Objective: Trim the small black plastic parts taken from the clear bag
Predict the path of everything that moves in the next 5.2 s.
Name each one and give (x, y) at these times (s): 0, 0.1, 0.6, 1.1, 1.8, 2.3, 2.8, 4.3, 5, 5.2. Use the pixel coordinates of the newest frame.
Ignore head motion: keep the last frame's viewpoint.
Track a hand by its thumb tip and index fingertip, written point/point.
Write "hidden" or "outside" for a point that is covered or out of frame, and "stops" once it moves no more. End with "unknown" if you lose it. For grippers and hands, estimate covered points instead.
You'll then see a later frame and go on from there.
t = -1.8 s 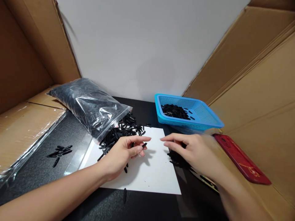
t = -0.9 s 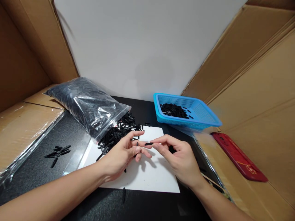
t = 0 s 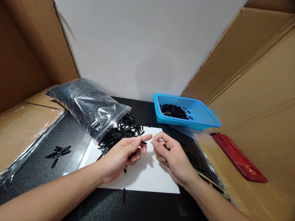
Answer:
handful of small black plastic parts: hidden hidden hidden hidden hidden hidden hidden (123, 131) (112, 125) (109, 132)
small black plastic part: (143, 143) (145, 144) (148, 143) (148, 142) (146, 143) (148, 143) (167, 153) hidden hidden hidden
left hand: (144, 135)/(153, 144) (145, 136)/(152, 154) (144, 148)/(144, 127) (147, 141)/(145, 138) (148, 147)/(147, 136) (143, 140)/(142, 145) (140, 160)/(133, 162) (124, 129)/(124, 133) (123, 116)/(120, 125) (117, 115)/(119, 125)
right hand: (152, 141)/(154, 147) (147, 148)/(146, 144) (153, 145)/(149, 146) (153, 143)/(151, 145) (152, 142)/(149, 139) (150, 142)/(150, 145) (160, 135)/(159, 145) (130, 135)/(122, 130) (123, 126)/(117, 122) (118, 128)/(109, 128)

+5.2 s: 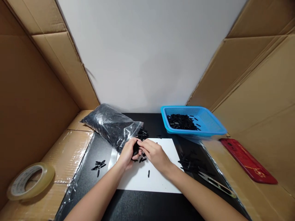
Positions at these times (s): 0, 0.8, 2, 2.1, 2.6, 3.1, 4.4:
handful of small black plastic parts: (136, 149) (139, 143) (139, 140) (139, 140) (140, 139) (140, 140) (144, 140)
left hand: (139, 136)/(141, 142) (145, 128)/(147, 137) (152, 130)/(149, 139) (153, 131)/(150, 140) (148, 125)/(150, 134) (148, 125)/(149, 137) (149, 137)/(151, 141)
right hand: (141, 146)/(135, 146) (152, 132)/(152, 133) (155, 133)/(156, 135) (154, 133)/(156, 135) (155, 134)/(155, 133) (153, 134)/(154, 134) (157, 132)/(153, 137)

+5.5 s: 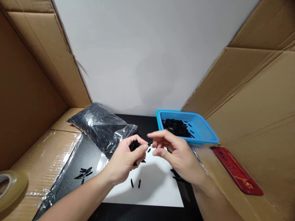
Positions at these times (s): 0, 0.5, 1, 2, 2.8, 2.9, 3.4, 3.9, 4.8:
left hand: (151, 143)/(145, 149) (133, 133)/(135, 138) (148, 137)/(146, 148) (146, 136)/(143, 146) (146, 137)/(146, 148) (146, 137)/(145, 148) (146, 139)/(141, 151) (147, 141)/(143, 152) (147, 138)/(140, 149)
right hand: (151, 147)/(151, 141) (134, 153)/(132, 155) (150, 137)/(150, 141) (152, 142)/(150, 143) (152, 144)/(152, 147) (153, 144)/(152, 148) (154, 143)/(151, 141) (154, 146)/(149, 148) (150, 144)/(148, 152)

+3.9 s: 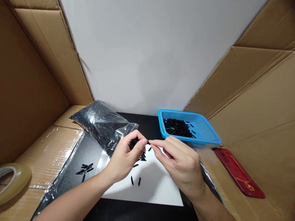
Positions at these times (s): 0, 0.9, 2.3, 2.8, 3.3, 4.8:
handful of small black plastic parts: (134, 144) (134, 143) (133, 145) (134, 146) (136, 146) (128, 148)
left hand: (148, 139)/(144, 149) (148, 136)/(141, 146) (148, 138)/(142, 150) (147, 140)/(144, 150) (146, 139)/(143, 150) (128, 139)/(130, 140)
right hand: (155, 143)/(149, 145) (151, 142)/(149, 150) (160, 143)/(157, 145) (152, 144)/(149, 146) (150, 143)/(148, 151) (149, 143)/(148, 142)

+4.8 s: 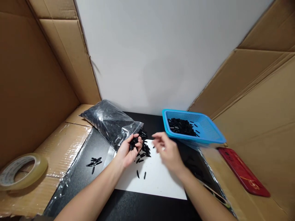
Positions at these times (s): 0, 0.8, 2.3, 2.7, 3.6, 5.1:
handful of small black plastic parts: (134, 143) (136, 153) (139, 154) (138, 155) (141, 159) (138, 153)
small black plastic part: hidden (149, 146) (151, 151) (155, 153) (156, 155) (152, 152)
left hand: (133, 135)/(136, 135) (146, 143)/(146, 146) (151, 150)/(147, 153) (140, 141)/(147, 149) (151, 149)/(151, 154) (150, 150)/(144, 157)
right hand: (154, 139)/(153, 138) (151, 147)/(153, 147) (151, 153)/(150, 151) (156, 151)/(155, 155) (154, 154)/(154, 155) (158, 156)/(159, 163)

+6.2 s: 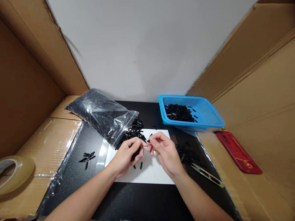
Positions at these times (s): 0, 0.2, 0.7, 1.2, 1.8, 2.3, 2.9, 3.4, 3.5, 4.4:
left hand: (144, 138)/(145, 148) (140, 135)/(147, 139) (140, 137)/(143, 138) (139, 138)/(142, 140) (141, 147)/(141, 145) (146, 146)/(142, 148) (137, 136)/(144, 137) (138, 138)/(142, 142) (141, 138)/(141, 145) (142, 144)/(146, 141)
right hand: (150, 140)/(150, 143) (154, 136)/(153, 138) (145, 144)/(144, 142) (147, 142)/(147, 144) (148, 142)/(149, 147) (146, 146)/(148, 151) (140, 151)/(140, 148) (146, 146)/(143, 147) (147, 146)/(144, 147) (149, 144)/(148, 148)

